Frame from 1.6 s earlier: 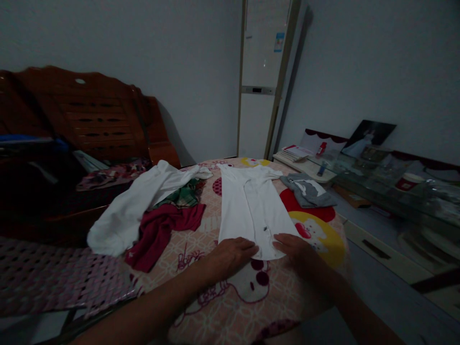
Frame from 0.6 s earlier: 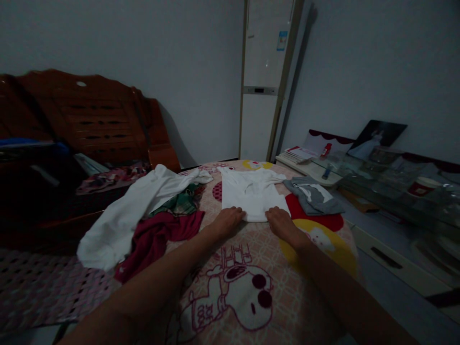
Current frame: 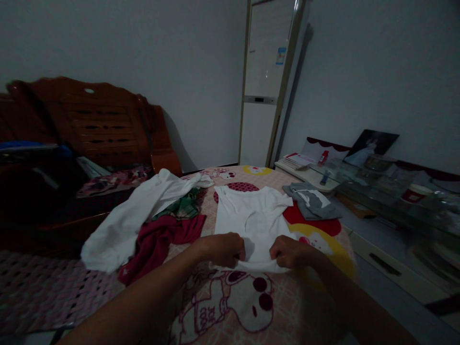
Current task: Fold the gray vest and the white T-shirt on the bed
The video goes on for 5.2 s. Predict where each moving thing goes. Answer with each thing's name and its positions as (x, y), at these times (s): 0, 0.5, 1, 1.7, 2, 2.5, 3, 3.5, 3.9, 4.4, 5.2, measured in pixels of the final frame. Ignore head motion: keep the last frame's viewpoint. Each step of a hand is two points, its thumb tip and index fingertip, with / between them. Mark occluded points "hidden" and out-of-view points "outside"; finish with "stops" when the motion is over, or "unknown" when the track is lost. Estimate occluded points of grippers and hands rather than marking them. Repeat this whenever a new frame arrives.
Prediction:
white T-shirt: (253, 222) (251, 237) (251, 242) stops
left hand: (231, 266)/(241, 271) (231, 188)/(232, 190) (230, 197)/(231, 197) (243, 189)/(245, 189) (248, 199)/(253, 199) (247, 199)/(252, 198) (241, 194)/(241, 192) (246, 198)/(244, 196) (241, 196)/(245, 191) (246, 192)/(243, 191) (241, 202)/(243, 195)
right hand: (282, 265)/(280, 270) (257, 207)/(255, 213) (249, 213)/(252, 214) (252, 214)/(246, 208) (249, 217)/(246, 215) (248, 214)/(248, 217) (251, 217)/(247, 219) (252, 218)/(248, 214) (253, 219)/(249, 216) (251, 209)/(247, 207) (263, 213)/(258, 207)

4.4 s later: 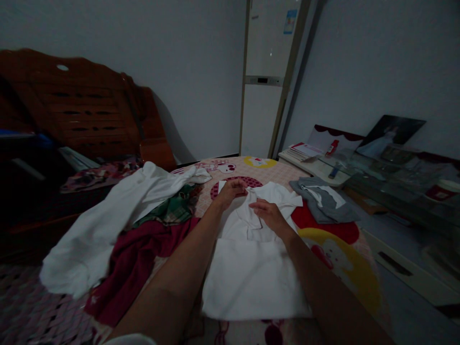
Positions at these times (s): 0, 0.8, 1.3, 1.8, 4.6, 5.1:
white T-shirt: (252, 246) (253, 247) (253, 248) (252, 249) (267, 248) (270, 247)
left hand: (247, 191)/(245, 188) (242, 200)/(244, 191) (242, 200)/(244, 191) (242, 200)/(243, 191) (269, 184)/(267, 184) unknown
right hand: (254, 210)/(249, 207) (267, 214)/(261, 206) (257, 223)/(252, 227) (248, 229)/(249, 232) (281, 217)/(291, 226) (289, 215)/(293, 223)

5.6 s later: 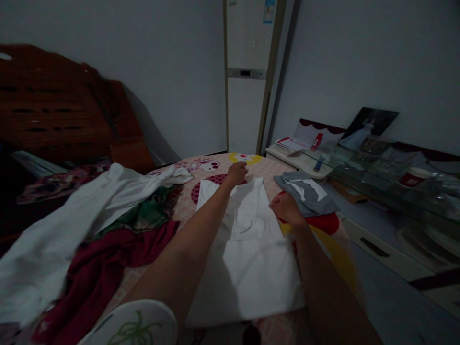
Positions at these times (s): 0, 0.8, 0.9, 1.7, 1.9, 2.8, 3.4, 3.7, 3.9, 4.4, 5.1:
white T-shirt: (247, 247) (237, 246) (237, 246) (237, 247) (238, 247) (244, 247) (244, 251) (241, 251) (241, 246) (241, 240) (240, 241)
left hand: (245, 171)/(247, 166) (216, 202)/(224, 203) (215, 202)/(223, 204) (228, 197)/(233, 192) (242, 207)/(246, 198) (243, 215)/(245, 200) (244, 215)/(247, 202) (245, 216)/(249, 203) (243, 212)/(247, 202) (227, 222)/(229, 225) (228, 250)/(221, 248)
right hand: (270, 203)/(268, 207) (250, 210)/(247, 197) (249, 211)/(246, 199) (244, 215)/(246, 200) (247, 212)/(248, 199) (261, 187)/(259, 185) (265, 180)/(264, 178) (260, 183)/(257, 176) (252, 193)/(249, 186) (261, 234)/(258, 231) (263, 251)/(265, 245)

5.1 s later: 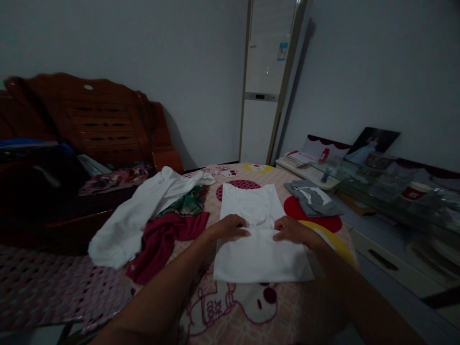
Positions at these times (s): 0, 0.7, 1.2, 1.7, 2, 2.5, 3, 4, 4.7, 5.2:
white T-shirt: (257, 233) (255, 221) (254, 218) (252, 214) (251, 212) (253, 212) (255, 212) (254, 211) (251, 214) (252, 219)
left hand: (249, 236)/(243, 236) (239, 196)/(240, 196) (237, 190)/(238, 189) (239, 205)/(240, 195) (221, 206)/(222, 202) (226, 223)/(224, 212) (229, 225)/(228, 210) (247, 231)/(250, 216) (228, 195)/(223, 187) (229, 191)/(223, 186)
right hand: (277, 240)/(278, 236) (272, 195)/(267, 193) (266, 189)/(261, 188) (266, 207)/(263, 200) (282, 213)/(279, 211) (287, 223)/(285, 217) (290, 225)/(285, 213) (274, 223)/(271, 219) (280, 204)/(279, 206) (271, 195)/(275, 193)

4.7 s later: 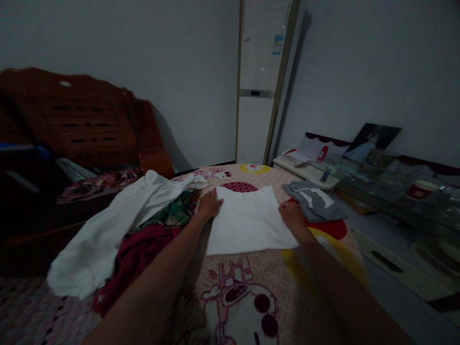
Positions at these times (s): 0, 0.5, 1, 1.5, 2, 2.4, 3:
white T-shirt: (248, 220) (249, 225) (250, 226) (251, 218) (253, 229) (252, 229) (247, 230)
left hand: (222, 199)/(217, 191) (223, 195)/(217, 189) (226, 194)/(220, 182) (224, 202)/(224, 195) (219, 229)/(223, 229) (233, 214)/(238, 209) (232, 202)/(237, 195)
right hand: (280, 208)/(278, 210) (269, 198)/(273, 195) (269, 193)/(269, 190) (280, 201)/(280, 200) (289, 219)/(286, 221) (280, 211)/(270, 209) (262, 219)/(258, 205)

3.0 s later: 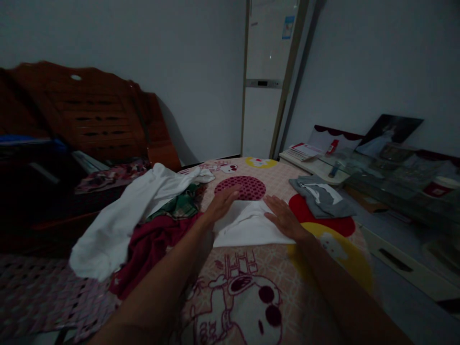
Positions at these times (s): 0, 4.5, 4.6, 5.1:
smartphone: hidden outside outside (329, 280)
left hand: (237, 196)/(242, 189) (362, 312)/(360, 301) (365, 312)/(363, 298) (313, 259)/(342, 270)
right hand: (267, 213)/(263, 199) outside outside (318, 326)/(361, 294)

